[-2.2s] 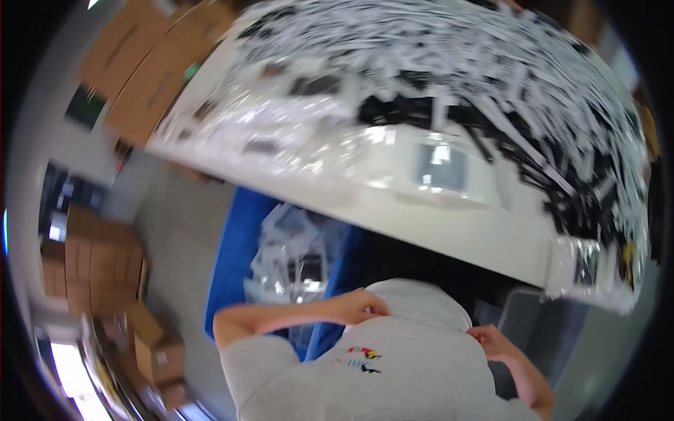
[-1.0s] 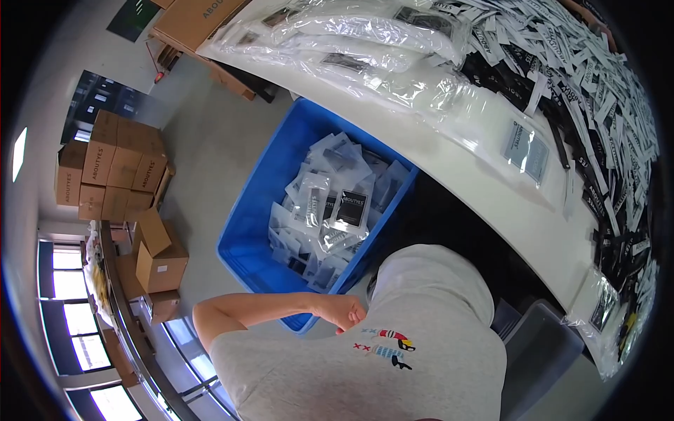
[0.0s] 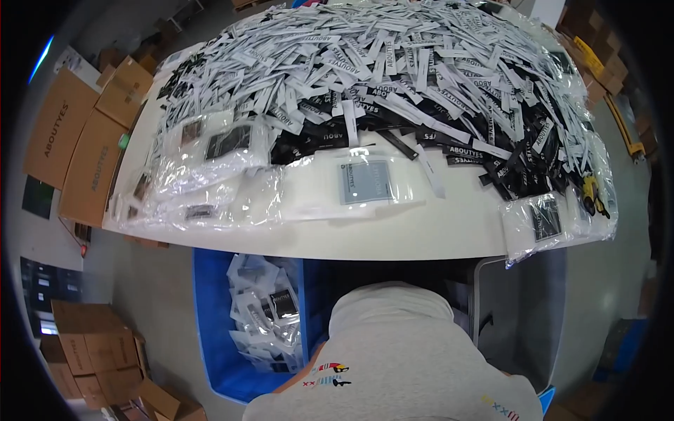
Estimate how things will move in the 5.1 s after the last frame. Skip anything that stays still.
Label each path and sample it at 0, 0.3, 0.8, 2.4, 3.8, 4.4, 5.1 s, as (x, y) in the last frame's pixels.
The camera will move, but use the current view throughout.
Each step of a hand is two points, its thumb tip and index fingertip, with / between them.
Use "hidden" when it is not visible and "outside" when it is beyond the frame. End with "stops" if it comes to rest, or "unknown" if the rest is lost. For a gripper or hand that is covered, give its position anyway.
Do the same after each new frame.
clear plastic pouch with printed label: (363, 181) (363, 181) (363, 181) (360, 192) (365, 196) (409, 183) (393, 178)
black and white sachet pair: hidden hidden hidden (442, 148) (435, 217) (417, 236) (419, 240)
left hand: (340, 348)/(340, 340) (331, 320)/(329, 314) (402, 304)/(402, 303) (364, 228)/(367, 206) (351, 220)/(376, 206) (398, 239)/(398, 220) (379, 219)/(373, 207)
right hand: (448, 349)/(449, 348) (440, 325)/(440, 326) (443, 171)/(446, 170) (439, 156)/(443, 149) (415, 208)/(409, 216) (408, 236)/(405, 225) (416, 237)/(420, 216)

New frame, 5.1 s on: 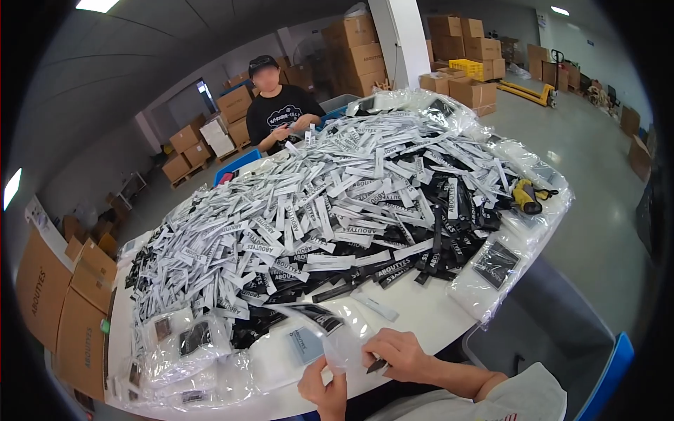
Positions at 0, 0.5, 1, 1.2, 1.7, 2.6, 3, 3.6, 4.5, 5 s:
clear plastic pouch with printed label: (329, 328) (350, 373) (359, 385) (357, 386) (355, 385) (371, 400) (369, 406) (379, 387) outside hidden
black and white sachet pair: (376, 364) (402, 339) (403, 328) (377, 356) (384, 357) (360, 396) hidden hidden hidden hidden
black and white sachet pair: (335, 292) (335, 292) (335, 292) (335, 292) (335, 292) (335, 292) (335, 292) (335, 292) (328, 285) (399, 286)
left hand: (337, 362)/(326, 356) (311, 386)/(297, 374) (376, 396)/(348, 368) (381, 395)/(350, 367) (378, 400)/(347, 369) (378, 397)/(364, 378) (373, 414)/(363, 407) (368, 380)/(363, 376) outside (328, 353)/(317, 337)
right hand: (375, 361)/(362, 348) (383, 354)/(373, 347) (400, 322)/(382, 322) (384, 335)/(364, 337) (386, 346)/(372, 346) (380, 390)/(376, 383) (386, 398)/(369, 392) (376, 377)/(372, 373) (345, 289)/(335, 280) (388, 289)/(386, 279)

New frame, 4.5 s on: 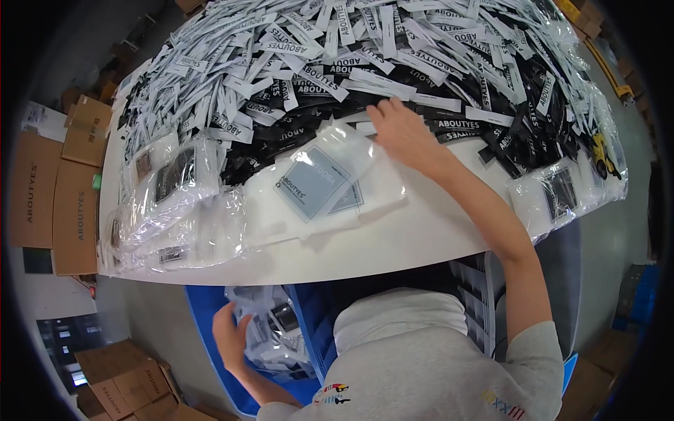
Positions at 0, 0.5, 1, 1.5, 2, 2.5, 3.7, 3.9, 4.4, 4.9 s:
clear plastic pouch with printed label: (319, 179) (325, 179) (354, 212) (455, 131) (453, 158) (451, 162) (395, 236) (381, 292) (391, 275) (383, 261)
black and white sachet pair: (371, 118) (468, 158) (430, 217) (500, 216) (495, 217) (498, 231) (490, 264) (454, 267) (459, 232) (410, 251)
left hand: (251, 316)/(240, 306) (346, 210)/(338, 184) (346, 249)/(354, 235) (369, 286)/(384, 293) (343, 262)/(353, 266) (425, 326)/(423, 298) (403, 341)/(397, 313) (405, 312)/(403, 266) (400, 287)/(391, 245) (395, 289)/(374, 246)
right hand: (389, 130)/(380, 114) (448, 154)/(450, 140) (413, 203)/(407, 213) (491, 191)/(484, 200) (489, 194)/(485, 203) (478, 216)/(482, 220) (461, 260)/(450, 233) (437, 272)/(417, 259) (493, 210)/(454, 216) (421, 239)/(388, 221)

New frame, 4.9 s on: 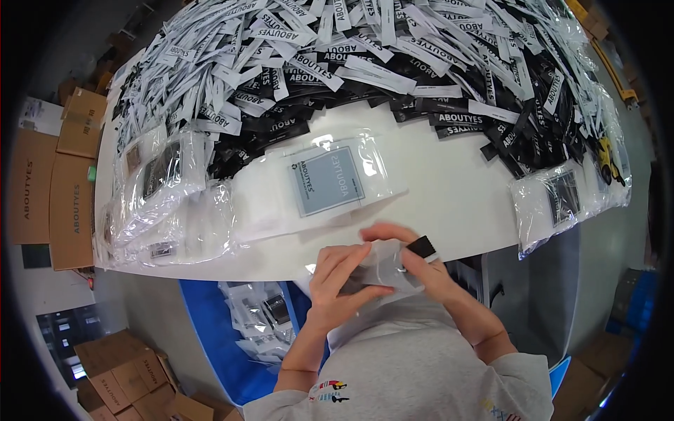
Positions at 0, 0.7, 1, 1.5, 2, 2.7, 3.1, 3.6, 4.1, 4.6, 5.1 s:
clear plastic pouch with printed label: (376, 269) (376, 294) (385, 272) (388, 286) (249, 313) hidden hidden hidden hidden hidden hidden
clear plastic pouch with printed label: (327, 180) (327, 180) (327, 180) (327, 180) (327, 180) (327, 178) (335, 194) (394, 209) (396, 241) (426, 223) (409, 253)
black and white sachet pair: (405, 256) (371, 287) hidden hidden hidden hidden hidden hidden hidden hidden hidden
black and white sachet pair: hidden hidden hidden hidden (443, 119) (483, 162) (479, 225) (478, 232) (408, 270) (418, 241) (495, 256)
left hand: (389, 291)/(368, 247) (386, 287)/(380, 266) (381, 267)/(374, 258) (352, 273)/(361, 267) (240, 298)/(237, 298) (337, 215)/(334, 181) (323, 227)/(341, 204) (356, 240)/(370, 226) (385, 248)/(381, 213) (377, 217)/(375, 202) (320, 265)/(291, 214)
right hand: (419, 243)/(384, 221) (403, 270)/(396, 264) (395, 273)/(390, 258) (414, 252)/(408, 251) (460, 127)/(450, 110) (466, 142)/(471, 135) (449, 208)/(448, 224) (444, 233)/(451, 230) (416, 265)/(403, 240) (412, 242)/(412, 218) (449, 263)/(452, 239)

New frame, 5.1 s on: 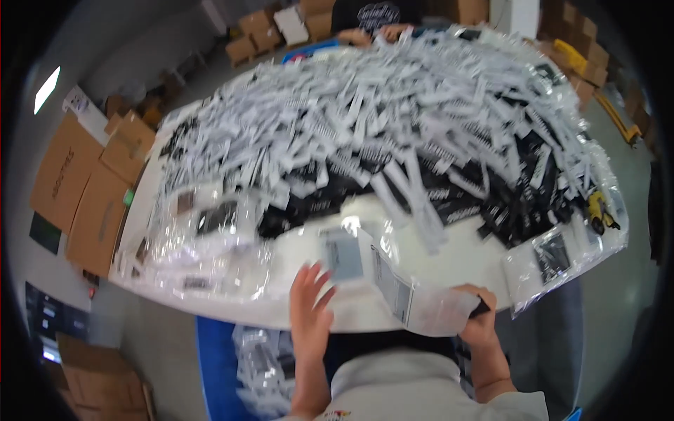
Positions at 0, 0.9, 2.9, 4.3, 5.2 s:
clear plastic pouch with printed label: (405, 297) (385, 331) (382, 330) (384, 329) (394, 321)
black and white sachet pair: (479, 307) (431, 315) (423, 309) (395, 329) (397, 326)
left hand: (341, 307)/(323, 270) (395, 342)/(386, 300) (384, 341)/(381, 313) (388, 346)/(376, 301) (388, 318)/(383, 304)
right hand: (441, 315)/(443, 296) (416, 318)/(411, 310) (418, 309)/(412, 301) (409, 322)/(397, 292) (422, 319)/(414, 295)

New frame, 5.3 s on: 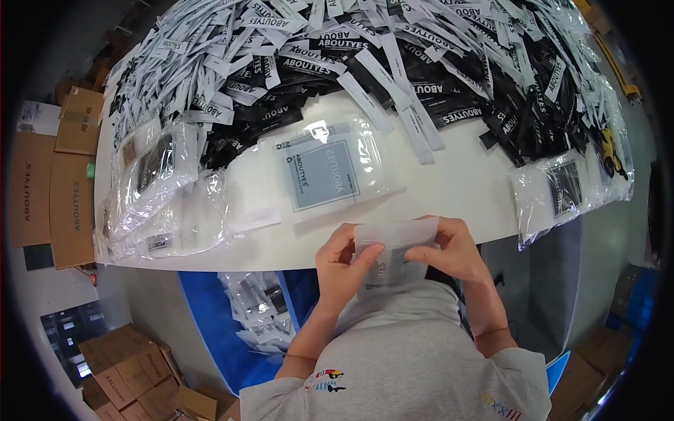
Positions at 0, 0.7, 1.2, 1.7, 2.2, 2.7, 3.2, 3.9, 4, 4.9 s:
clear plastic pouch with printed label: (390, 258) (358, 268) (244, 303) hidden hidden hidden hidden hidden hidden hidden
clear plastic pouch with printed label: (322, 175) (322, 175) (322, 175) (323, 163) (338, 198) (377, 165) (370, 169) (357, 176) (352, 162) (386, 242)
black and white sachet pair: (460, 115) (460, 115) (448, 116) (472, 131) (494, 237) (418, 270) (425, 265) (418, 260) (427, 261) (462, 215)
left hand: (382, 247)/(377, 235) (330, 271)/(334, 264) (237, 304)/(230, 301) (332, 203)/(332, 167) (328, 233)/(336, 211) (388, 248)/(387, 226) (384, 242)/(385, 222) (356, 211)/(352, 190) (357, 216)/(348, 195) (342, 305)/(318, 262)
right hand: (411, 256)/(403, 228) (433, 192)/(425, 201) (464, 122)/(452, 109) (473, 134)/(469, 111) (464, 221)/(462, 236) (411, 248)/(407, 229) (417, 253)/(408, 231) (396, 231)/(404, 211) (394, 232)/(401, 211) (433, 238)/(422, 216)

